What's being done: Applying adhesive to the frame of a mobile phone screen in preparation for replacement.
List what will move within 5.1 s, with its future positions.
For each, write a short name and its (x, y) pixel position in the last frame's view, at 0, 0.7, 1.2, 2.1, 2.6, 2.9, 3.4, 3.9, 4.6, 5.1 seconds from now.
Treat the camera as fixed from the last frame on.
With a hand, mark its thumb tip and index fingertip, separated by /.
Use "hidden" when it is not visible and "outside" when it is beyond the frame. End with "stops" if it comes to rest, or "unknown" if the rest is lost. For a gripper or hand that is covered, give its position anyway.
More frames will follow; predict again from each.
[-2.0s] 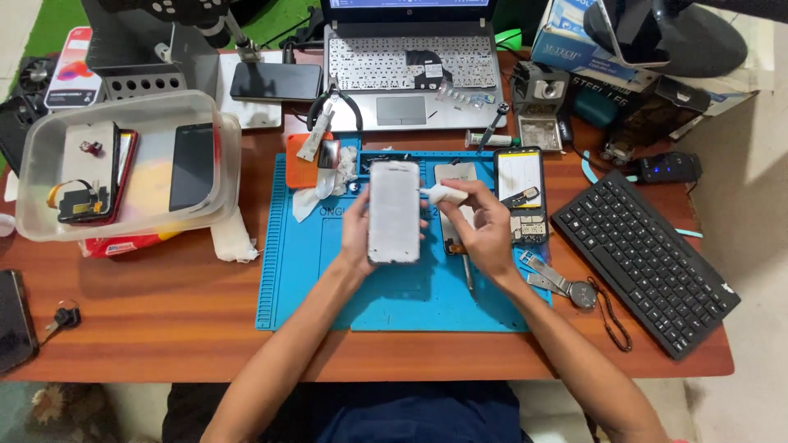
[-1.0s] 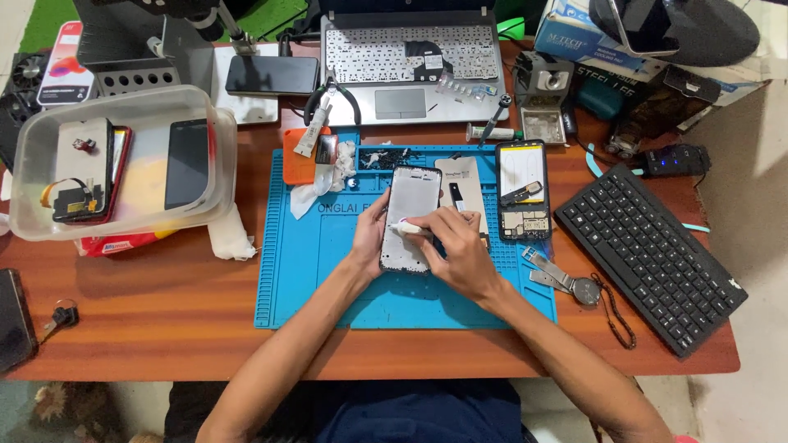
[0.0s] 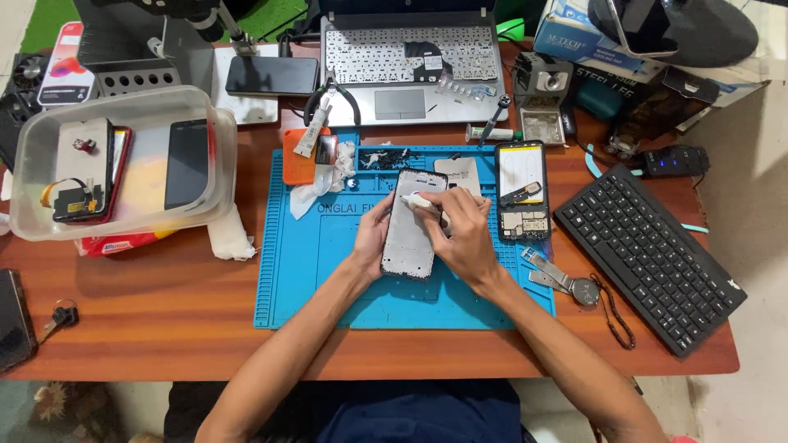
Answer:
white glue tube: (420, 202) (415, 208) (415, 208) (413, 214) (411, 217) (411, 218) stops
right hand: (419, 211)/(421, 198) (412, 216)/(409, 204) (413, 214)/(411, 205) (416, 221)/(410, 211) (414, 224)/(409, 213) (416, 223)/(410, 215) (417, 228)/(410, 218) (416, 230)/(409, 221) stops

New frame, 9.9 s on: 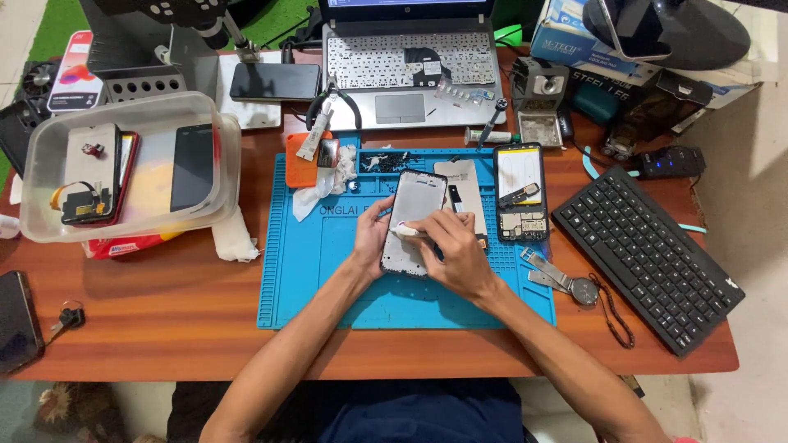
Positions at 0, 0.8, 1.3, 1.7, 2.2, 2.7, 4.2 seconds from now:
white glue tube: (409, 230) (409, 230) (411, 230) (417, 225) (422, 223) (421, 223) (425, 217)

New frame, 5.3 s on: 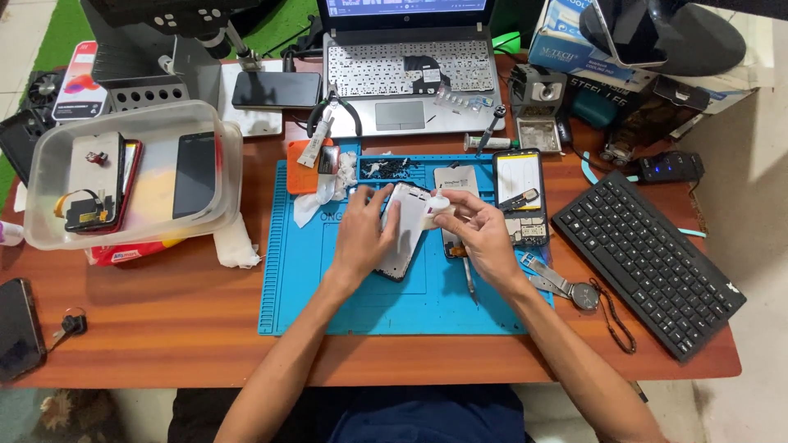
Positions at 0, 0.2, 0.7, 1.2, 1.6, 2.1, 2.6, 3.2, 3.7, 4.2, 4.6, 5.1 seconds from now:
phone frame with silver plate: (403, 230) (402, 230) (402, 230) (402, 230) (402, 230) (402, 230) (402, 230) (402, 230) (402, 230) (403, 223) (401, 213) (413, 222)
white glue tube: (438, 207) (433, 212) (432, 217) (432, 219) (432, 219) (432, 219) (431, 220) (430, 214) (454, 197) (460, 195) (426, 228) (412, 234)
left hand: (397, 202)/(393, 189) (424, 220)/(420, 227) (433, 230)/(416, 240) (434, 229)/(413, 243) (432, 227)/(412, 245) (432, 228)/(410, 246) (431, 228)/(411, 249) (431, 222)/(417, 240) (414, 235)/(384, 193) (414, 230)/(391, 203) (377, 181)/(401, 178) (391, 199)/(404, 194)
right hand: (433, 219)/(434, 193) (428, 224)/(427, 201) (427, 228)/(423, 224) (425, 227)/(428, 234) (426, 228)/(428, 234) (425, 229)/(428, 235) (424, 230)/(428, 236) (425, 225)/(424, 222) (445, 206)/(444, 190) (453, 209)/(452, 180) (422, 237)/(420, 213) (409, 245)/(408, 227)

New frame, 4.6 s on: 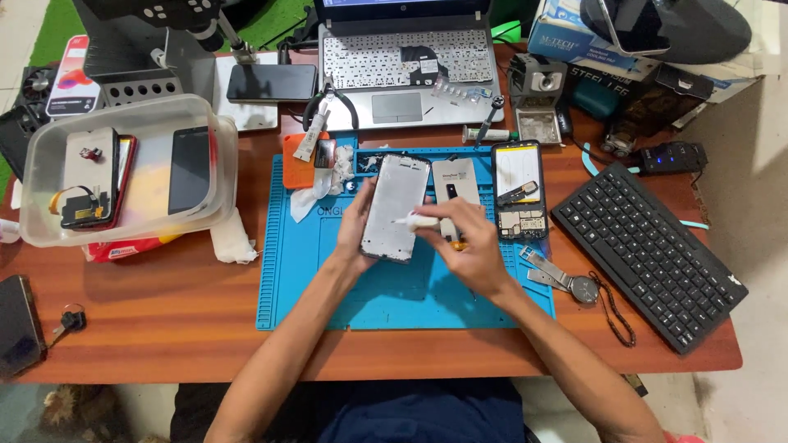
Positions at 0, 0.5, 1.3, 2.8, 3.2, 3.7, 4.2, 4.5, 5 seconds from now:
phone frame with silver plate: (396, 207) (410, 216) (411, 217) (411, 218) (411, 219) (412, 218) (411, 218) (395, 218) (402, 246)
white glue tube: (422, 221) (409, 228) (408, 225) (408, 229) (407, 230) (408, 230) (406, 233) (465, 188) (477, 173)
left hand: (373, 175)/(397, 172) (388, 193)/(401, 187) (392, 192)/(404, 188) (392, 192)/(402, 187) (392, 193)/(402, 187) (392, 193)/(402, 188) (389, 191)/(401, 189) (355, 180)/(378, 189) (398, 186)/(393, 195)
right hand: (418, 231)/(416, 207) (406, 239)/(405, 220) (406, 237)/(405, 218) (408, 239)/(405, 223) (409, 238)/(405, 224) (409, 238)/(407, 227) (410, 240)/(407, 229) (461, 194)/(463, 188) (471, 181)/(486, 164)

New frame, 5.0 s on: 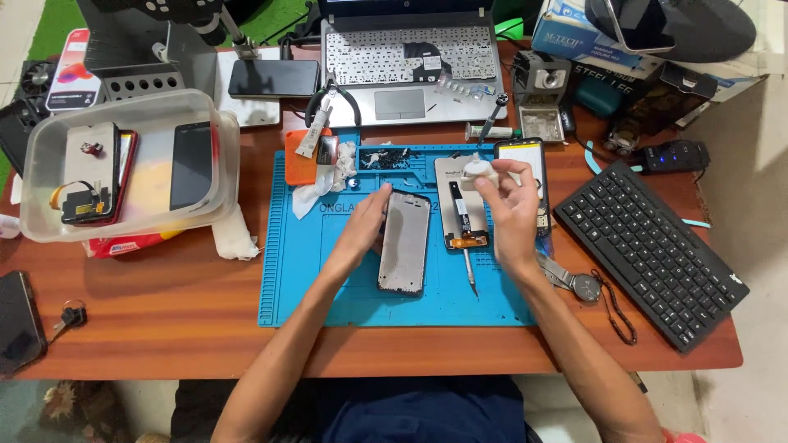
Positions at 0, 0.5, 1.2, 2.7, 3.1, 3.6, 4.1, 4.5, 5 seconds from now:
white glue tube: (481, 170) (421, 207) (405, 198) stops
small black glue cap: (456, 156) (456, 156) hidden (440, 181) stops
left hand: (402, 183)/(396, 192) (431, 224)/(421, 196) (409, 203)/(409, 181) (410, 204)/(412, 185) stops
right hand: (475, 178)/(490, 161) (426, 217)/(429, 194) (464, 154)/(452, 151) (445, 181)/(441, 169) stops

